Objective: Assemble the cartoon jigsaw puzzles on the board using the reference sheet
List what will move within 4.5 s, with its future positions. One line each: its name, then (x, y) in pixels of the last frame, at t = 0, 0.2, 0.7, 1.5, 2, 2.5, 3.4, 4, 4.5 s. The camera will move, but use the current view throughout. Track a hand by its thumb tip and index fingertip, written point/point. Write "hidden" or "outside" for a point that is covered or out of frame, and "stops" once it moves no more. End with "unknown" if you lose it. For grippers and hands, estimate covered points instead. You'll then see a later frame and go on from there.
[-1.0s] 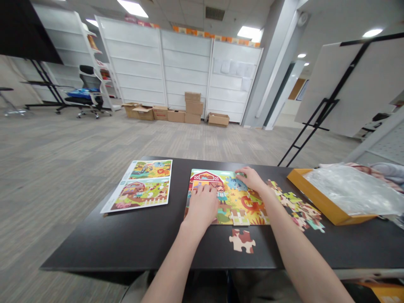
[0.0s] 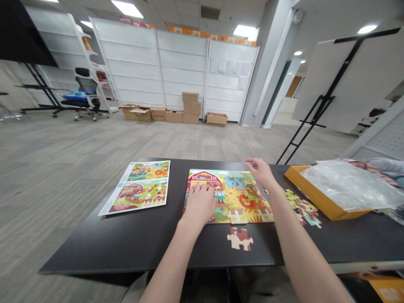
brown and green puzzle piece: (269, 183) (269, 183) (257, 191) (259, 187) (269, 184) (267, 182) (273, 183) stops
white fence puzzle piece: (237, 217) (237, 217) (237, 217) (237, 217) (237, 217) (237, 217) (244, 214) stops
left hand: (214, 197)/(213, 194) (215, 197)/(214, 193) (214, 196)/(213, 194) (215, 198)/(213, 194) (215, 199)/(214, 194) (215, 199)/(213, 193) (246, 224)/(248, 213) (249, 224)/(249, 213) (247, 222)/(250, 214)
right hand: (247, 164)/(245, 162) (258, 171)/(258, 171) (258, 199)/(254, 191) (261, 183)/(263, 182) (268, 192)/(272, 185) (268, 185)/(270, 183) (255, 215)/(254, 206) (254, 214)/(254, 207) (257, 209)/(255, 207)

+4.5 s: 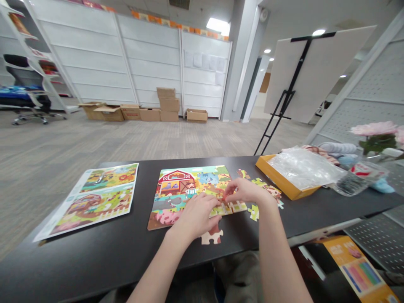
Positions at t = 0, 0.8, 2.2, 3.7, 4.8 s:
white fence puzzle piece: (218, 209) (219, 208) (214, 210) (224, 209) (209, 211)
left hand: (218, 216)/(221, 207) (218, 215)/(222, 206) (212, 215)/(218, 202) (229, 215)/(231, 208) (209, 220)/(211, 206)
right hand: (227, 201)/(226, 200) (234, 198)/(233, 195) (239, 186)/(246, 194) (236, 191)/(242, 200) (212, 201)/(210, 203)

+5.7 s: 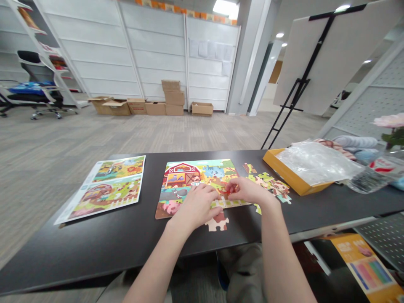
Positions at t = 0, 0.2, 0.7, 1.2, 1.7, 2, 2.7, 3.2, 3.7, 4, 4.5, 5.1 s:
left hand: (220, 209)/(220, 202) (219, 209)/(220, 200) (217, 210)/(219, 197) (221, 207)/(221, 197) (226, 205)/(227, 197) (225, 205)/(227, 198) (227, 203)/(230, 192) (181, 166)/(180, 160) (176, 170)/(176, 164) (179, 171)/(179, 166) (190, 171)/(190, 167) (195, 173)/(195, 171)
right hand: (231, 199)/(228, 195) (231, 199)/(228, 194) (231, 199)/(229, 195) (230, 200)/(228, 195) (291, 176)/(286, 176) (272, 185)/(267, 184) (263, 188)/(263, 179) (261, 188)/(262, 180) (260, 185)/(264, 179) (262, 183)/(265, 179) (269, 204)/(273, 199) (270, 201)/(274, 196)

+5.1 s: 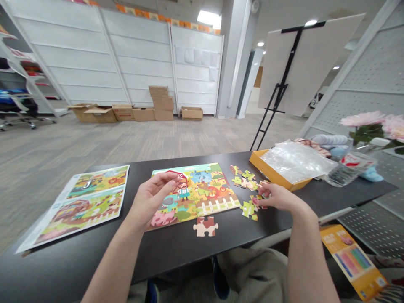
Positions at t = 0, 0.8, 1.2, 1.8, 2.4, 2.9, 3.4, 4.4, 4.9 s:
yellow-green chicken puzzle piece: (252, 185) (251, 184) (250, 183) (223, 190) (186, 186) (175, 190) (146, 196) (150, 206) (149, 205)
left hand: (177, 182)/(178, 179) (182, 183)/(182, 180) (181, 184)/(181, 181) (198, 188)/(197, 184) (190, 191)/(189, 183) (174, 192)/(175, 184) (144, 199)/(146, 191) (151, 207)/(155, 199) (152, 206)/(157, 198)
right hand: (256, 202)/(260, 197) (245, 186)/(253, 185) (248, 185)/(254, 181) (226, 183)/(228, 182) (193, 188)/(196, 180) (182, 189)/(184, 184) (180, 194)/(179, 186) (180, 198)/(178, 193) (180, 198)/(178, 194)

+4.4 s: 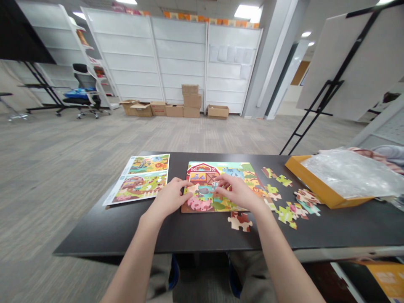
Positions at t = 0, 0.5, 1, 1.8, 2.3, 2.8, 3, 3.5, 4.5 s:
red and pink puzzle piece: (298, 210) (298, 210) (298, 210) (298, 210) (298, 208) (300, 199) (294, 185) (244, 185) (202, 169)
left hand: (190, 192)/(192, 186) (191, 191)/(194, 185) (193, 189)/(193, 185) (212, 183)/(212, 181) (213, 183)/(213, 184) (212, 184)/(212, 184) (213, 184)/(214, 183) (237, 191)/(237, 182) (203, 163)/(201, 164)
right hand: (217, 189)/(215, 184) (217, 189)/(215, 185) (225, 186)/(222, 185) (301, 197)/(304, 199) (298, 215)/(296, 206) (299, 197)/(302, 195) (298, 182)/(295, 179) (246, 180)/(245, 176) (237, 186)/(233, 180)

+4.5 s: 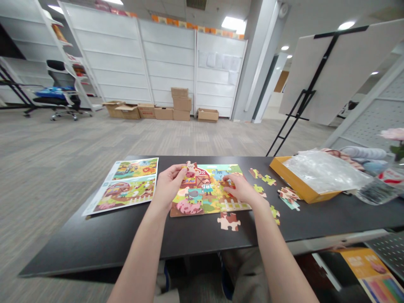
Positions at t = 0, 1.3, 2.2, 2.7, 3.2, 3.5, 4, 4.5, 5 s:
red and pink puzzle piece: (190, 172) (181, 174) (168, 185) (161, 191) (161, 191) (161, 191) (165, 191) (163, 192) (170, 180)
left hand: (192, 167)/(190, 167) (179, 173)/(179, 169) (184, 192)/(187, 189) (186, 196)/(188, 199) (198, 198)/(201, 196) (196, 191)/(199, 193) (165, 196)/(165, 191) (165, 195)/(164, 188) (167, 185)/(166, 172)
right hand: (226, 188)/(222, 182) (218, 183)/(218, 178) (194, 190)/(195, 186) (210, 184)/(210, 182) (232, 183)/(231, 181) (241, 181)/(240, 181) (251, 178)/(250, 179) (245, 180)/(244, 181) (239, 181)/(239, 183)

